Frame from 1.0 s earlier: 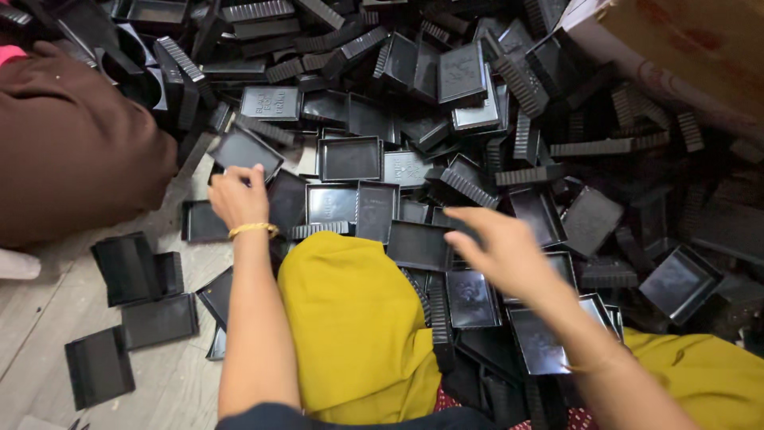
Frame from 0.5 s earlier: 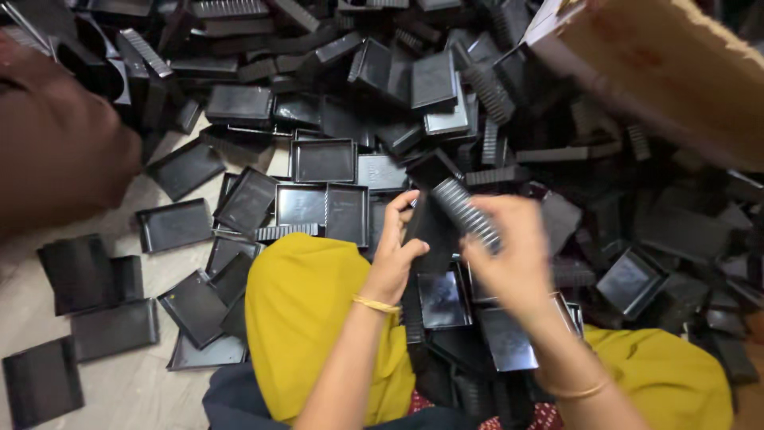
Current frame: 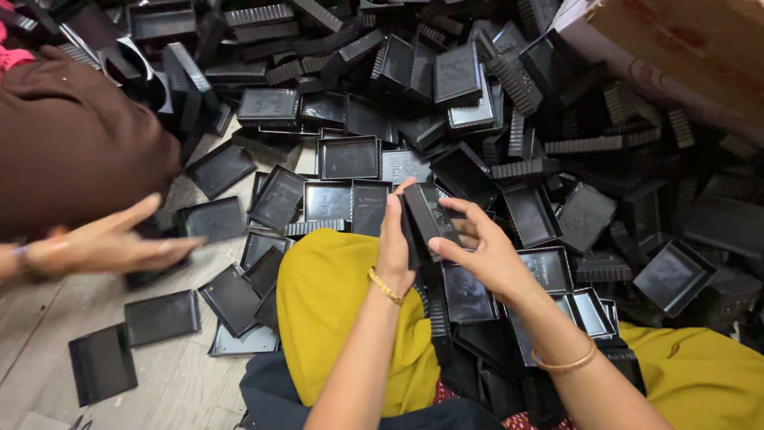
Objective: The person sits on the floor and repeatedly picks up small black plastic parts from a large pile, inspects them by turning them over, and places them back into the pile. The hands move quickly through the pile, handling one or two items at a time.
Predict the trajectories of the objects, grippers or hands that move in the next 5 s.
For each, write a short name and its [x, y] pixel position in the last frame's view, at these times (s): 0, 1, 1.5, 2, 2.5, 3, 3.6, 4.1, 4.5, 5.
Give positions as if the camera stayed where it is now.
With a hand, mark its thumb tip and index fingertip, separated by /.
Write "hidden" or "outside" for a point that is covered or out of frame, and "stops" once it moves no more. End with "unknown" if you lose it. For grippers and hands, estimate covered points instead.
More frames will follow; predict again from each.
black plastic tray: [233, 299] [233, 301] [339, 214] [404, 234] [401, 245] [428, 254] hidden hidden hidden hidden
ribbed black plastic lid: hidden hidden [442, 211] [463, 216] [419, 220] [426, 240] hidden hidden hidden hidden
black plastic tray: [161, 318] [161, 318] [161, 318] [161, 318] [161, 318] [161, 318] [181, 273] [273, 232] [431, 259] [418, 254]
ribbed black plastic lid: hidden hidden hidden hidden hidden hidden hidden [454, 211] [425, 243] [411, 240]
left hand: [387, 197]/[415, 180] [224, 263]/[185, 261] [323, 195]/[315, 159] [354, 201]/[391, 184] [365, 198]/[407, 186] [364, 217]/[398, 205] [178, 256]/[120, 275] [255, 228]/[235, 202] [379, 208]/[413, 199] [351, 207]/[385, 189]

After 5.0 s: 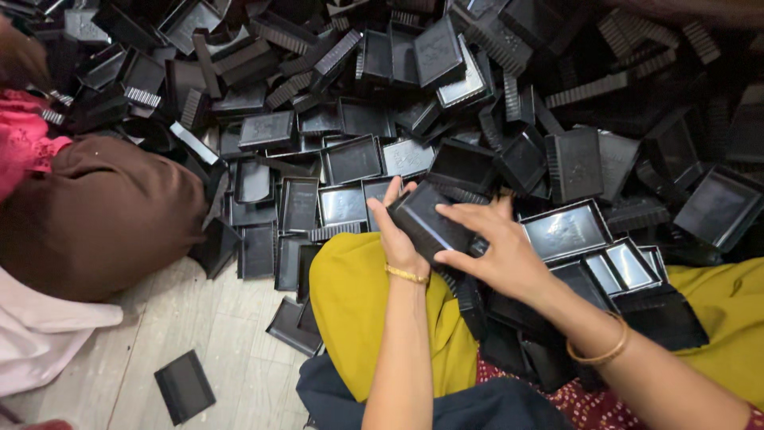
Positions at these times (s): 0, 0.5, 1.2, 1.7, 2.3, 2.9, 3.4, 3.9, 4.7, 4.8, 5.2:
black plastic tray: [423, 232] [439, 245] hidden hidden hidden hidden hidden hidden hidden hidden hidden
black plastic tray: [352, 160] [352, 160] [375, 159] [379, 191] [367, 202] stops
ribbed black plastic lid: [575, 164] [575, 164] [568, 158] [586, 188] [478, 221] [529, 205] [458, 217] [422, 216] [454, 230] [464, 224] [669, 99]
black plastic tray: [294, 325] [294, 325] [294, 325] [294, 325] [294, 325] [285, 309] [404, 208] [412, 228] [450, 240] [462, 234] [665, 110]
left hand: [370, 202]/[401, 178] [399, 197]/[412, 208] [399, 189]/[383, 172] [351, 172]/[349, 159] [430, 206]/[425, 190] [285, 314]/[256, 307] [403, 207]/[398, 166] [375, 205]/[401, 180] [418, 186]/[418, 209] [410, 197]/[410, 208] [297, 286]/[291, 293]
right hand: [442, 260]/[444, 210] [451, 246]/[439, 225] [554, 174]/[596, 142] [601, 215]/[615, 144] [499, 210]/[465, 195] [541, 209]/[524, 191] [457, 255]/[461, 194] [426, 247]/[426, 195] [467, 242]/[480, 229] [489, 219]/[502, 215] [485, 230]/[477, 180]

